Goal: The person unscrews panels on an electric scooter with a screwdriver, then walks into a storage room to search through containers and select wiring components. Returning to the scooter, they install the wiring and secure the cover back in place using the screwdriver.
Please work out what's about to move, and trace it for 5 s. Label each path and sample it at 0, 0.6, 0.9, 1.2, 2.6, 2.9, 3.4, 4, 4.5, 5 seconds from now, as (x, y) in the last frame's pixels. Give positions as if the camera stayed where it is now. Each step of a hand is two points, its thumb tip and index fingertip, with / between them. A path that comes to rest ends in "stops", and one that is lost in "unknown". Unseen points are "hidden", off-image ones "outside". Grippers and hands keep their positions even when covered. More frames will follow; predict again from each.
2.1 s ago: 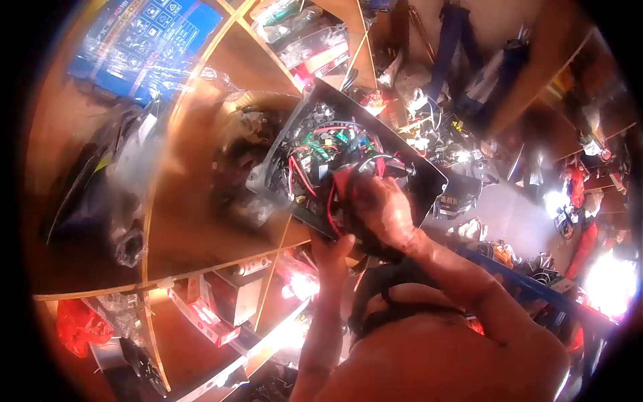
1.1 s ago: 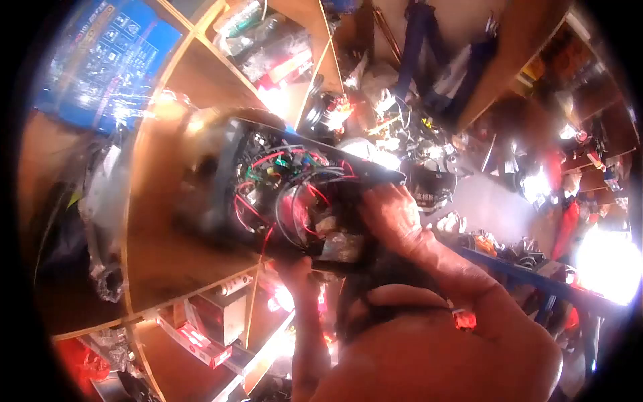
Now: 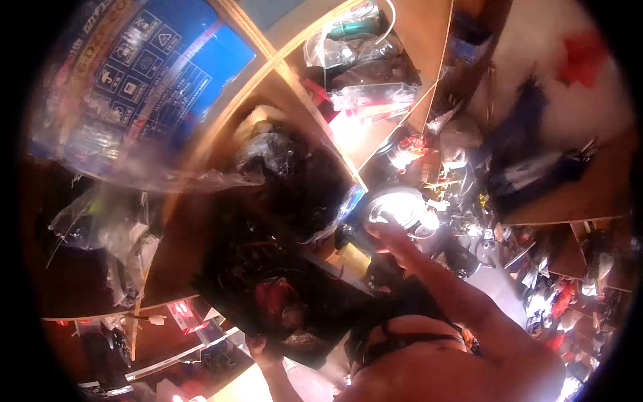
black box of wires: (281, 296) (277, 257) (296, 191) (298, 177) stops
black tray of bagged parts: (358, 56) (358, 56) (358, 56) (360, 55) (470, 147) (466, 160) (408, 210) (405, 213) (411, 214) (415, 215)
red cardboard box of parts: (370, 111) (370, 111) (370, 111) (370, 111) (370, 111) (370, 111) (370, 111) (381, 63) (472, 103) (509, 170)
left hand: (261, 340)/(254, 314) (239, 300)/(249, 274) (244, 222)/(260, 210) (269, 218)/(266, 209) (451, 191)/(452, 190) (453, 209)/(435, 183) (438, 226)/(424, 199) (426, 235)/(409, 211) (418, 242)/(401, 218) (430, 242)/(416, 217)
right hand: (366, 224)/(375, 215) (380, 177)/(394, 160) (421, 85)/(431, 93) (409, 72)/(415, 83) (532, 213)/(524, 186) (521, 237)/(505, 223) (454, 103)/(442, 106) (411, 86)/(411, 87) (519, 147)/(509, 141) (534, 218)/(527, 216)

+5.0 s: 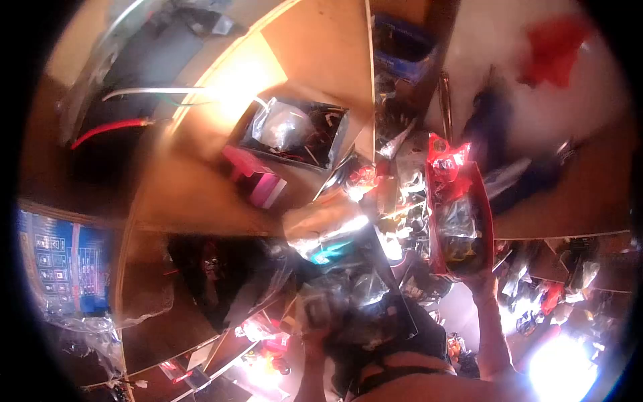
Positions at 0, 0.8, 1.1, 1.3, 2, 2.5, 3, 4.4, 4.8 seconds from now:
red cardboard box of parts: (459, 213) (407, 168) (383, 136) (392, 135) (293, 89) (302, 87) stops
left hand: (360, 313)/(345, 287) (355, 319)/(337, 296) (359, 323)/(341, 300) (357, 320)/(339, 297) (343, 309)/(326, 290) (337, 304)/(319, 289) (336, 305)/(318, 291) (339, 330)/(319, 308) (341, 331)/(319, 299)
right hand: (492, 260)/(484, 258) (464, 215)/(463, 220) (458, 154)/(451, 153) (465, 156)/(451, 147) (323, 91)/(319, 89) (289, 141)/(289, 133) (297, 145)/(286, 145) (291, 139)/(280, 134) (293, 147)/(281, 130)

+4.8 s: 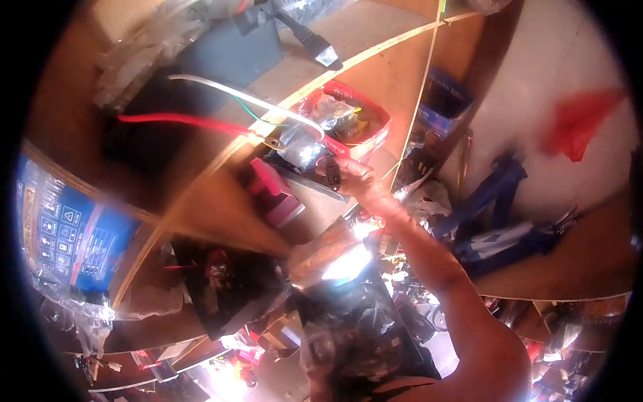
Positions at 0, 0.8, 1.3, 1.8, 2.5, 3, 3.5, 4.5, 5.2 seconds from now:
red cardboard box of parts: (345, 121) (345, 121) (345, 121) (345, 121) (345, 121) (345, 121) (345, 120) (427, 207) (425, 272)
small black switch with short lead and black plug: (332, 171) (352, 181) (365, 161) (360, 162) (360, 160) (328, 137) hidden hidden hidden
left hand: (337, 359)/(320, 327) (316, 364)/(301, 328) (311, 361)/(296, 327) (307, 361)/(291, 328) (306, 362)/(288, 330) (304, 361)/(284, 331) (306, 353)/(285, 325) unknown
right hand: (334, 184)/(326, 164) (365, 180)/(347, 172) (372, 166)/(353, 160) (364, 171)/(349, 161) (360, 167)/(350, 165) (321, 140)/(325, 132) (380, 139)/(388, 140) (454, 276)/(459, 270) (428, 307)/(430, 305)

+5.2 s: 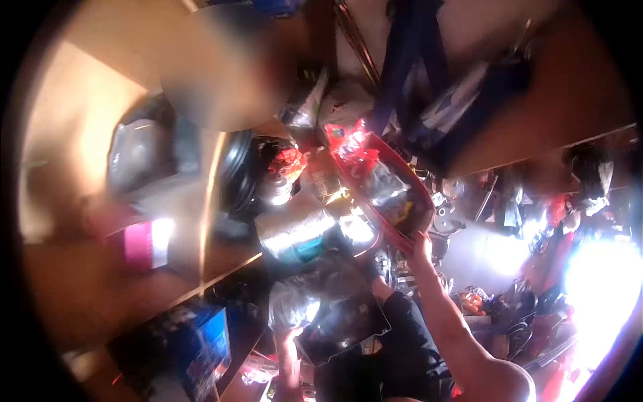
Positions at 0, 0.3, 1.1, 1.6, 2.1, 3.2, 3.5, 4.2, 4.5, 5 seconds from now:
black tray of bagged parts: (320, 281) (315, 221) (352, 207) stops
black switch with red wires and white connector: hidden hidden hidden hidden hidden (404, 205) (405, 208) (408, 196) (410, 197) (417, 197)
left hand: (296, 331)/(292, 322) (294, 266)/(293, 262) (334, 224)/(331, 222) (339, 217)/(334, 214) (334, 215)/(331, 212) (408, 196)/(414, 189) (401, 192)/(405, 187) (407, 202)/(410, 193) (407, 199)/(415, 197) (405, 206)/(405, 193)
right hand: (414, 233)/(414, 227) (384, 221)/(385, 215) (401, 228)/(402, 222) (399, 191)/(414, 184) (398, 214)/(406, 209) (399, 216)/(407, 209) (400, 218)/(408, 213) (407, 200)/(410, 192) (404, 203)/(408, 195) (415, 201)/(415, 192)

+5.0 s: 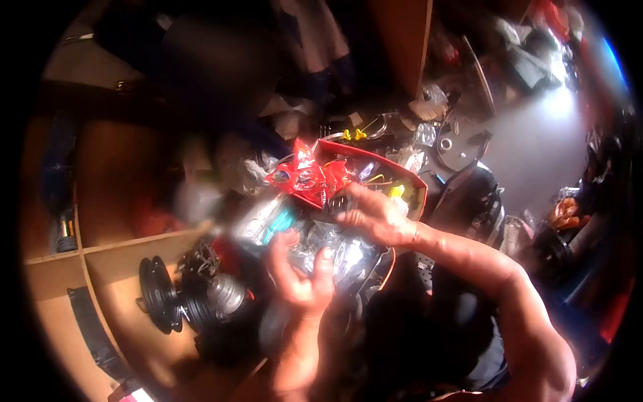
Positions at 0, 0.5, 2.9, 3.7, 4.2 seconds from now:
black tray of bagged parts: (316, 246) (316, 246) (323, 260) outside outside

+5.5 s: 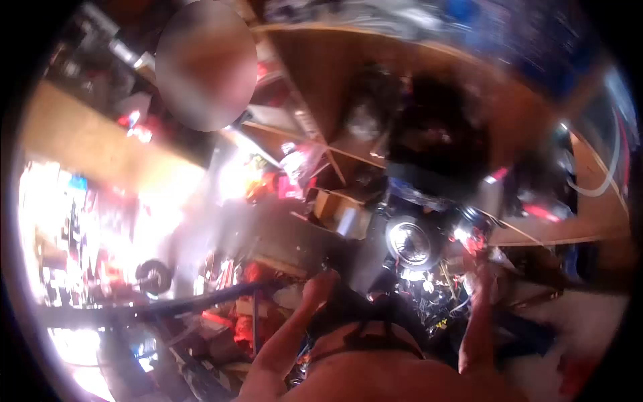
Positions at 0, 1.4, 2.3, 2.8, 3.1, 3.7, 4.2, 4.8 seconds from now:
black switch with red wires and white connector: hidden (147, 184) (108, 218) (96, 222) (89, 245) (83, 272) (87, 305) (88, 329)
left hand: (331, 281)/(333, 280) (152, 213)/(155, 211) (72, 233)/(73, 231) (64, 239)/(65, 235) unknown
right hand: (480, 268)/(483, 266) (146, 186)/(147, 189) (107, 217)/(108, 218) (97, 222)/(97, 224) unknown

